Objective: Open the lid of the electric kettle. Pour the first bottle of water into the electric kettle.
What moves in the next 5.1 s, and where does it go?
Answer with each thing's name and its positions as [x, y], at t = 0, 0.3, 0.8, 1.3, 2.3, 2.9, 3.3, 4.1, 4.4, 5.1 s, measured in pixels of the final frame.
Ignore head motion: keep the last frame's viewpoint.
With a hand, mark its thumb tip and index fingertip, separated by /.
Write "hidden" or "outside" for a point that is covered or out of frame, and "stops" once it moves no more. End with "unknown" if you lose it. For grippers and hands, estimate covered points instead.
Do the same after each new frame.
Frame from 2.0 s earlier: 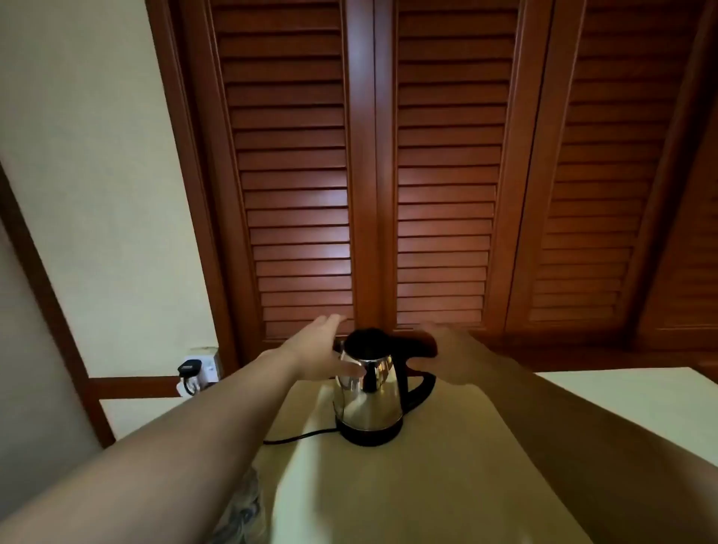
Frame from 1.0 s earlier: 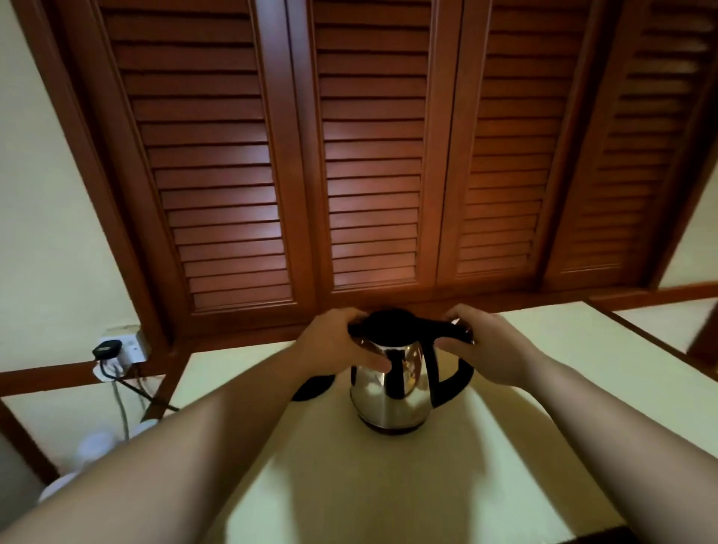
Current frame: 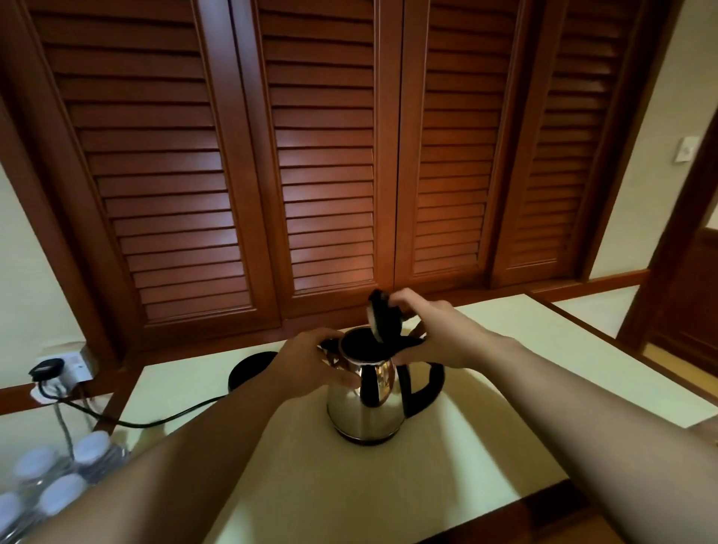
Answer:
steel electric kettle: [369, 389] [369, 378] [373, 369] stops
water bottle with blue label: hidden hidden outside outside [277, 479] [312, 444] [319, 435] [319, 385] [318, 327] [310, 301]
white bottle cap: hidden hidden outside outside [269, 443] [304, 414] [315, 398] hidden hidden hidden
left hand: [356, 384]/[348, 340] [360, 375]/[354, 331] [311, 466]/[285, 427] outside [307, 498]/[274, 473] [326, 468]/[317, 440] [334, 463]/[324, 431] [334, 402]/[320, 382] [328, 350]/[319, 319] [304, 320]/[313, 280]
right hand: [398, 360]/[387, 305] [433, 379]/[435, 315] [365, 469]/[367, 426] [326, 519]/[317, 463] [298, 449]/[309, 429] [308, 418]/[289, 404] [315, 405]/[304, 394] [414, 429]/[421, 405] stops

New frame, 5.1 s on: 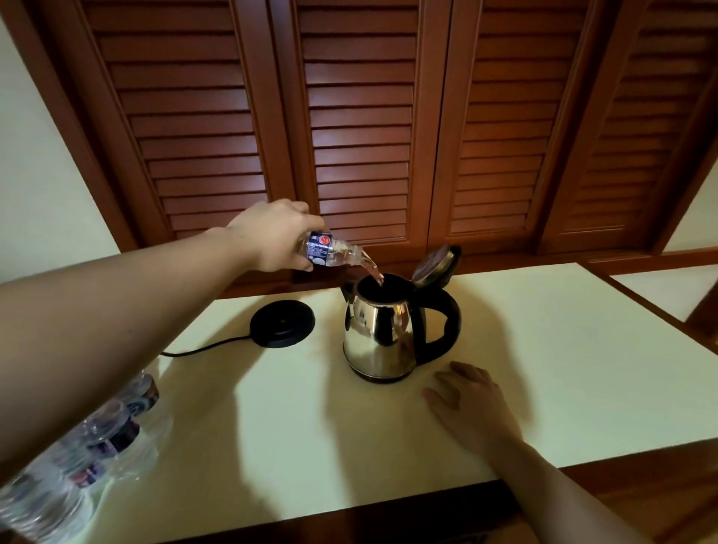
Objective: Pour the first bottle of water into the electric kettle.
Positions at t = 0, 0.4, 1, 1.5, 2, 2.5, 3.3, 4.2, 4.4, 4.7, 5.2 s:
water bottle with blue label: [322, 249] [324, 245] [340, 246] [347, 246] [338, 282] [367, 343] [531, 356] [711, 322] outside [710, 322] [710, 322]
white bottle cap: hidden hidden hidden hidden [426, 357] [407, 342] [594, 352] outside outside outside outside
left hand: [316, 269]/[328, 228] [316, 265]/[327, 227] [332, 271]/[352, 226] [336, 262]/[365, 222] [341, 308]/[341, 265] [366, 369]/[376, 320] [548, 380]/[547, 332] [593, 389]/[552, 348] [592, 389]/[552, 349] [591, 383]/[551, 351] [506, 388]/[487, 358]
right hand: [429, 389]/[435, 371] [428, 389]/[435, 372] [429, 389]/[436, 371] [422, 395]/[430, 378] [423, 361]/[422, 357] [410, 354]/[407, 330] [597, 352]/[590, 350] outside outside outside [582, 377]/[575, 343]

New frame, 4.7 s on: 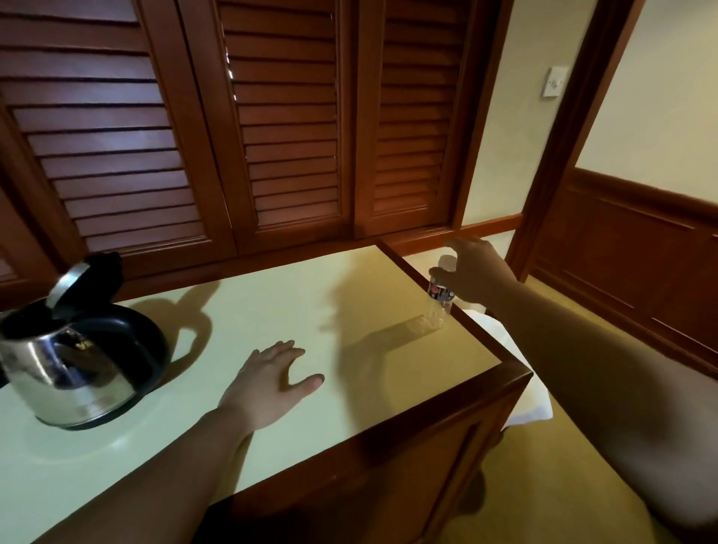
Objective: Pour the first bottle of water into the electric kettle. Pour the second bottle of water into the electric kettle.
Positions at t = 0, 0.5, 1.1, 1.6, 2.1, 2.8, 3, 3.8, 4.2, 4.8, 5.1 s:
white bottle cap: hidden hidden outside outside outside outside outside [99, 447] hidden hidden hidden
left hand: [319, 375]/[304, 345] [199, 409]/[203, 373] outside outside outside outside outside outside outside outside outside
right hand: [431, 269]/[444, 243] [286, 377]/[295, 339] outside outside/[2, 487] outside/[5, 487] outside outside [142, 437]/[148, 428] [155, 411]/[180, 381] stops

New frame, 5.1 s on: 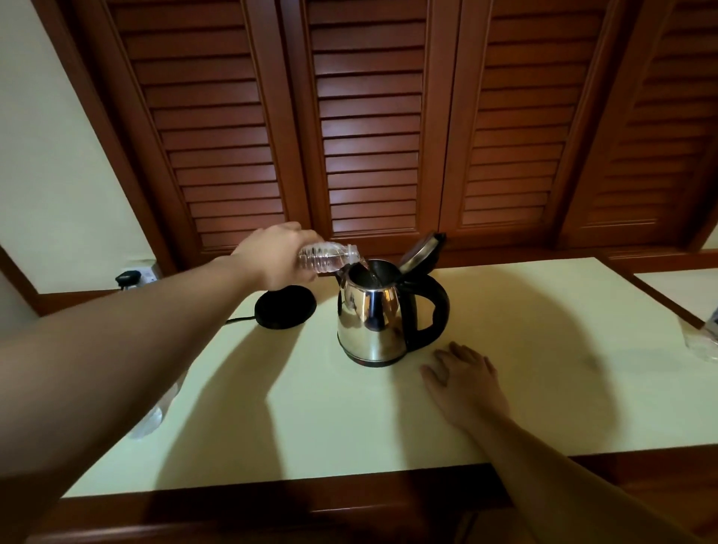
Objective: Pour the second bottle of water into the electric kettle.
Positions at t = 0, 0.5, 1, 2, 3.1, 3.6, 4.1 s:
clear ribbed water bottle: [321, 258] [319, 251] [325, 247] [339, 231] [358, 364] [430, 375] [555, 364]
white bottle cap: hidden hidden hidden hidden [404, 363] [477, 373] [614, 360]
left hand: [315, 277]/[323, 247] [314, 271]/[324, 237] [318, 265]/[330, 230] [327, 247]/[343, 215] [362, 392]/[365, 345] [425, 399]/[429, 349] [560, 390]/[552, 348]
right hand: [427, 367]/[434, 352] [426, 365]/[433, 351] [429, 362]/[435, 348] [418, 370]/[428, 355] [410, 367]/[403, 343] [477, 374]/[477, 369] [609, 365]/[601, 357]

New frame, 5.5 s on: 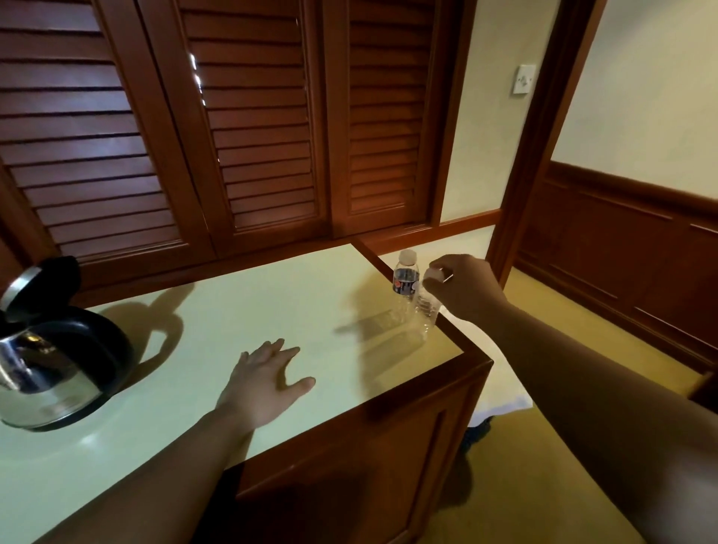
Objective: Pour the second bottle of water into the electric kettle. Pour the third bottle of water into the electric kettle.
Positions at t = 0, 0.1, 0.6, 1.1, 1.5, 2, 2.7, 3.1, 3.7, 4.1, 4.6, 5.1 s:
left hand: [311, 375]/[297, 343] [310, 375]/[297, 343] [286, 349]/[284, 342] [99, 440]/[104, 419] outside outside outside outside outside outside outside outside
right hand: [428, 278]/[429, 269] [428, 275]/[428, 266] [406, 292]/[421, 251] [178, 423]/[188, 380] outside outside outside outside outside outside [53, 443]/[62, 434] [98, 436]/[125, 410]

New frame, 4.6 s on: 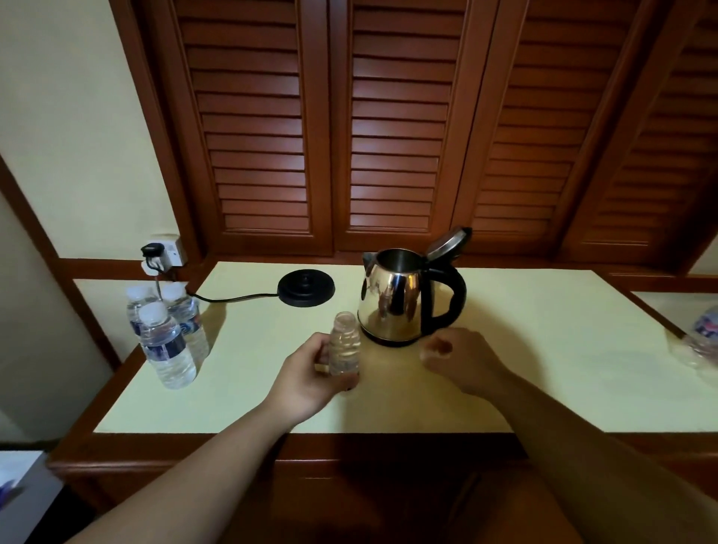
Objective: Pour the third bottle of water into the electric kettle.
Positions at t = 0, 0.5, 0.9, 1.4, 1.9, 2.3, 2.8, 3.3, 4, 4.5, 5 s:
water bottle with low blue label: [344, 350] [352, 334] [350, 278] [345, 263] [357, 242] [359, 231] [361, 231] [366, 233] [379, 223] [349, 273] [386, 322]
white bottle cap: [427, 353] hidden hidden hidden hidden hidden hidden hidden hidden hidden [431, 315]
left hand: [356, 382]/[345, 354] [363, 352]/[353, 328] [361, 296]/[346, 270] [351, 283]/[344, 256] [346, 260]/[352, 238] [347, 250]/[358, 221] [347, 255]/[360, 226] [351, 251]/[364, 217] [364, 238]/[376, 208] [347, 296]/[338, 269] [387, 344]/[385, 308]
right hand: [423, 356]/[424, 352] [433, 363]/[439, 351] [442, 352]/[454, 335] [439, 353]/[451, 341] [439, 353]/[451, 340] [452, 347]/[451, 342] [445, 350]/[449, 341] [446, 351]/[447, 344] [448, 347]/[447, 349] [436, 350]/[442, 359] [436, 316]/[431, 310]

